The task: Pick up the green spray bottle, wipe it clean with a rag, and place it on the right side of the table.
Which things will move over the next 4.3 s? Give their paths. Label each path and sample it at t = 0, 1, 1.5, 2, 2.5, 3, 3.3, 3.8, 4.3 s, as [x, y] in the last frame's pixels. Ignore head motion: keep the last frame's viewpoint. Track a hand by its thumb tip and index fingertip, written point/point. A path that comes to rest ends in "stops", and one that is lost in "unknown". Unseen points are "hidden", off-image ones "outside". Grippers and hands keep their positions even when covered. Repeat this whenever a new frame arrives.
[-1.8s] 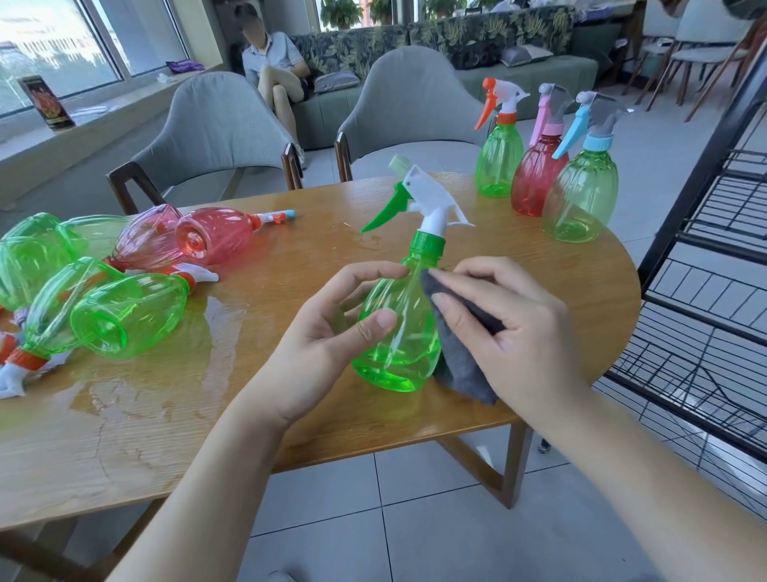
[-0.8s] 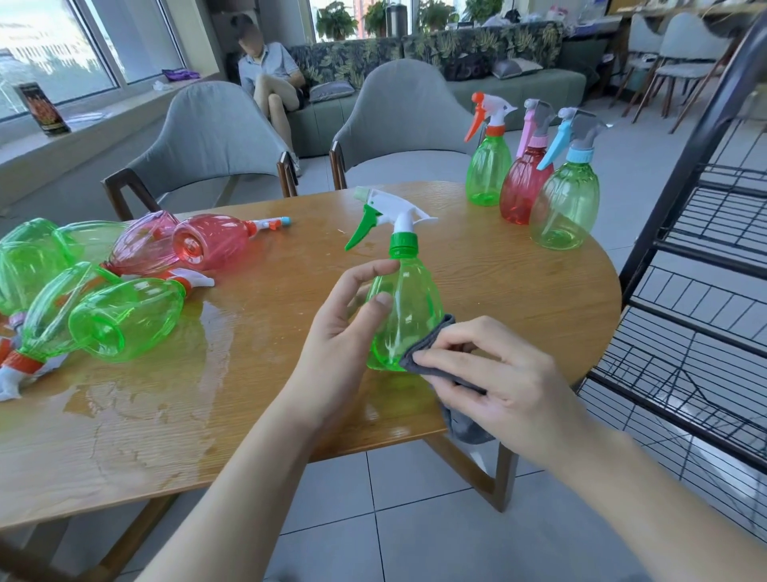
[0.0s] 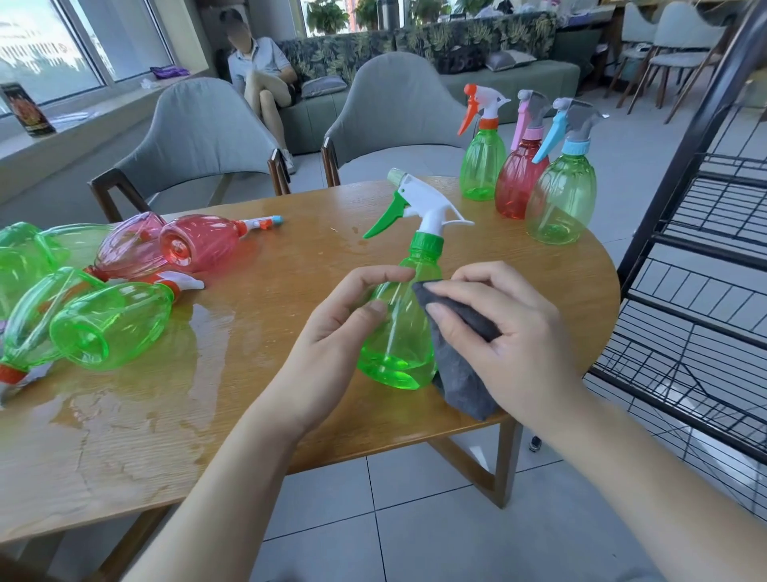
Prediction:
green spray bottle with white head and green trigger: [405, 307] [393, 288] [391, 309] [395, 305] [388, 290] [390, 294] [399, 309] [398, 309] [388, 291]
dark gray rag: [460, 355] [431, 380] [445, 357] [449, 356] [424, 378] [436, 381] [452, 345] [450, 354] [430, 381]
left hand: [378, 305]/[406, 279] [394, 289]/[381, 263] [385, 315]/[390, 280] [385, 308]/[398, 279] [373, 287]/[385, 267] [371, 293]/[384, 267] [388, 311]/[399, 283] [378, 307]/[403, 282] [389, 295]/[389, 265]
right hand: [443, 305]/[435, 286] [410, 356]/[399, 348] [429, 301]/[424, 283] [435, 308]/[430, 288] [398, 352]/[393, 342] [412, 347]/[406, 330] [438, 291]/[434, 272] [438, 301]/[431, 277] [404, 352]/[395, 337]

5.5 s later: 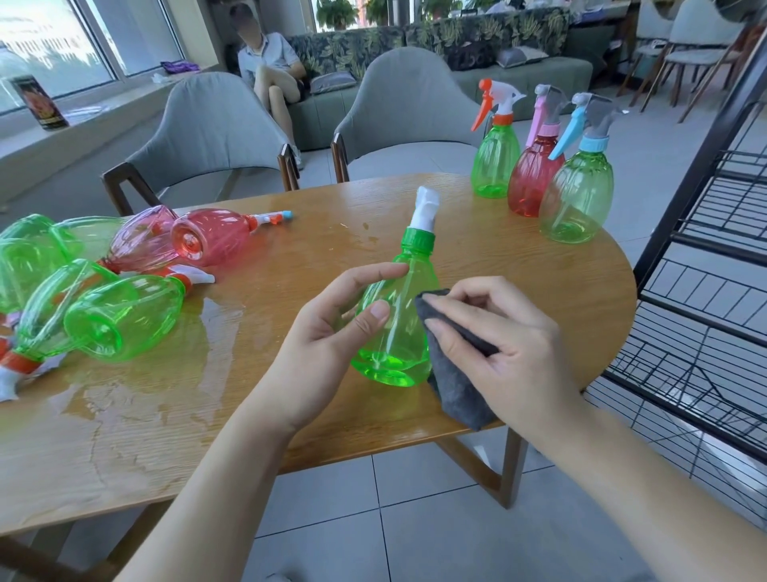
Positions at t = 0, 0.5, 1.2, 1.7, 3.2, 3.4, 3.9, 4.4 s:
green spray bottle with white head and green trigger: [401, 304] [403, 301] [404, 303] [411, 307] [388, 293] [400, 301] [398, 300] [390, 298]
dark gray rag: [457, 362] [449, 378] [453, 372] [463, 354] [437, 378] [453, 355] [451, 362] [444, 374]
left hand: [387, 303]/[399, 273] [385, 291]/[401, 268] [387, 303]/[400, 275] [394, 297]/[409, 272] [374, 298]/[376, 263] [393, 306]/[389, 267] [375, 308]/[404, 275] [374, 307]/[396, 280]
right hand: [445, 314]/[438, 290] [423, 342]/[417, 312] [439, 322]/[430, 297] [458, 307]/[450, 279] [416, 348]/[409, 329] [437, 311]/[432, 289] [438, 315]/[432, 293] [426, 334]/[417, 311]

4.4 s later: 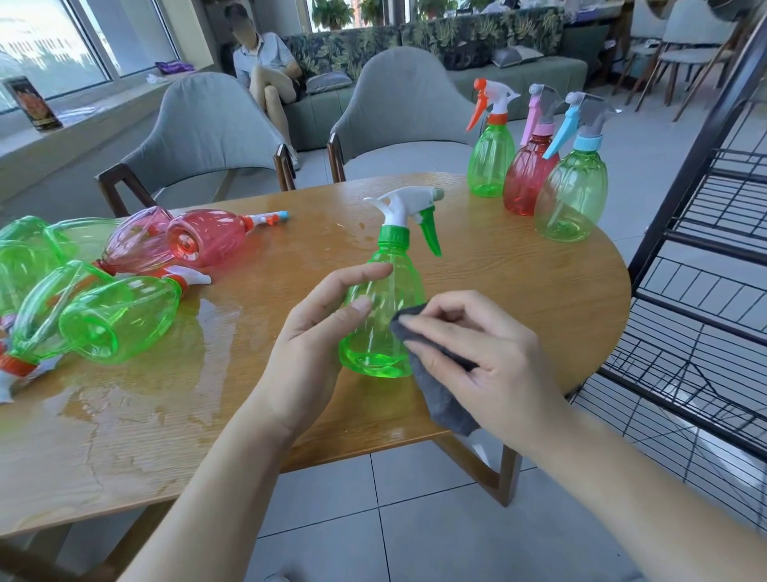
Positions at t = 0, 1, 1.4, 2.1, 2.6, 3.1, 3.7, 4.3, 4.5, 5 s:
green spray bottle with white head and green trigger: [386, 298] [376, 288] [394, 299] [396, 300] [393, 295] [374, 283] [393, 303] [387, 301] [398, 311] [384, 279]
dark gray rag: [440, 372] [433, 379] [446, 344] [445, 353] [436, 371] [427, 377] [440, 345] [441, 364] [453, 338] [458, 344]
left hand: [369, 306]/[392, 280] [375, 292]/[370, 262] [390, 316]/[387, 281] [378, 307]/[402, 284] [387, 302]/[393, 281] [376, 295]/[367, 268] [392, 321]/[383, 287] [382, 327]/[392, 273] [401, 338]/[409, 277] [391, 269]/[383, 232]
right hand: [422, 333]/[413, 310] [415, 347]/[405, 331] [437, 291]/[431, 270] [437, 301]/[431, 277] [425, 324]/[417, 307] [413, 351]/[400, 335] [439, 293]/[434, 269] [431, 315]/[423, 291] [443, 288]/[434, 267] [445, 308]/[433, 285]

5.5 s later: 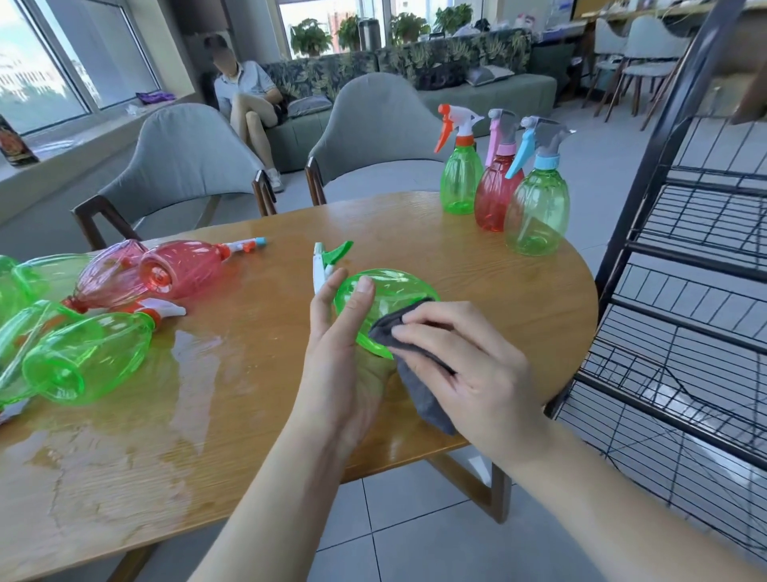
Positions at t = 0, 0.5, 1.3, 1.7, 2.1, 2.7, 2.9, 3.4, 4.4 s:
green spray bottle with white head and green trigger: [374, 302] [360, 303] [363, 306] [353, 298] [411, 305] [431, 306] [426, 306] [419, 306] [408, 306]
dark gray rag: [418, 370] [422, 367] [429, 359] [464, 321] [498, 267] [473, 275] [488, 278] [481, 298] [475, 299]
left hand: [377, 284]/[361, 262] [354, 283]/[338, 267] [370, 289]/[350, 261] [402, 311]/[330, 250] [442, 373]/[399, 285] [446, 374]/[428, 285] [446, 372]/[426, 287] [441, 368]/[413, 286] [436, 364]/[402, 293]
right hand: [409, 337]/[408, 321] [423, 326]/[423, 314] [438, 309]/[442, 293] [474, 274]/[472, 259] [514, 223]/[518, 207] [471, 239]/[471, 219] [496, 239]/[499, 220] [485, 265]/[487, 243] [478, 267]/[464, 248]

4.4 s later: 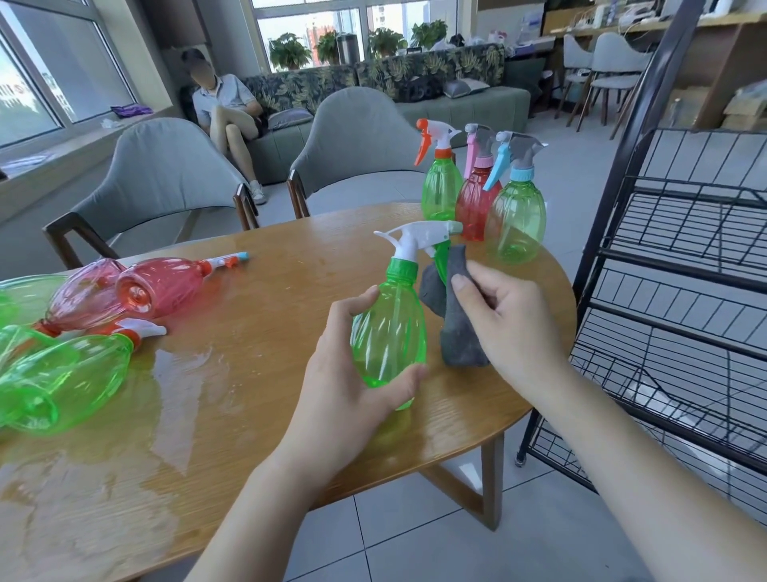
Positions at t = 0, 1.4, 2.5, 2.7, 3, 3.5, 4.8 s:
green spray bottle with white head and green trigger: [392, 319] [400, 325] [434, 331] [430, 329] [426, 330] [426, 318] [430, 321]
dark gray rag: [458, 310] [489, 294] [465, 319] [457, 312] [460, 307] stops
left hand: [422, 376]/[385, 306] [410, 384]/[399, 299] [451, 396]/[418, 301] [455, 404]/[418, 310] [449, 382]/[412, 296] [464, 388]/[409, 302] [456, 378]/[414, 292]
right hand: [460, 277]/[445, 259] [505, 254]/[490, 254] [429, 276]/[436, 296] [433, 271]/[437, 295] [430, 266]/[437, 295] [434, 270]/[479, 318] [438, 278]/[435, 266]

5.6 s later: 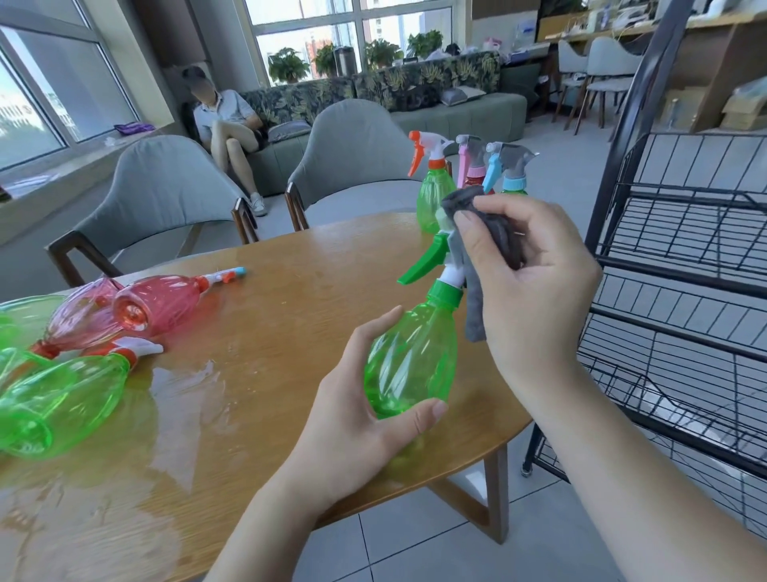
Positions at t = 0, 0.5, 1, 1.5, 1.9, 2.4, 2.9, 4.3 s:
green spray bottle with white head and green trigger: [419, 336] [413, 336] [411, 341] [417, 339] [411, 341] [428, 348] [506, 287] [562, 256]
dark gray rag: [478, 258] [454, 293] [451, 293] [466, 308] [464, 333] [488, 327] [559, 346] [393, 410]
left hand: [439, 408]/[404, 317] [437, 406]/[402, 318] [435, 408]/[398, 317] [435, 408]/[401, 316] [431, 408]/[395, 315] [437, 407]/[394, 316] [508, 340]/[452, 273] [283, 382]/[242, 333]
right hand: [473, 218]/[479, 206] [451, 258]/[447, 244] [444, 265]/[439, 255] [463, 263]/[459, 254] [455, 285]/[451, 272] [482, 280]/[478, 270] [583, 291]/[582, 286] [382, 330]/[381, 336]

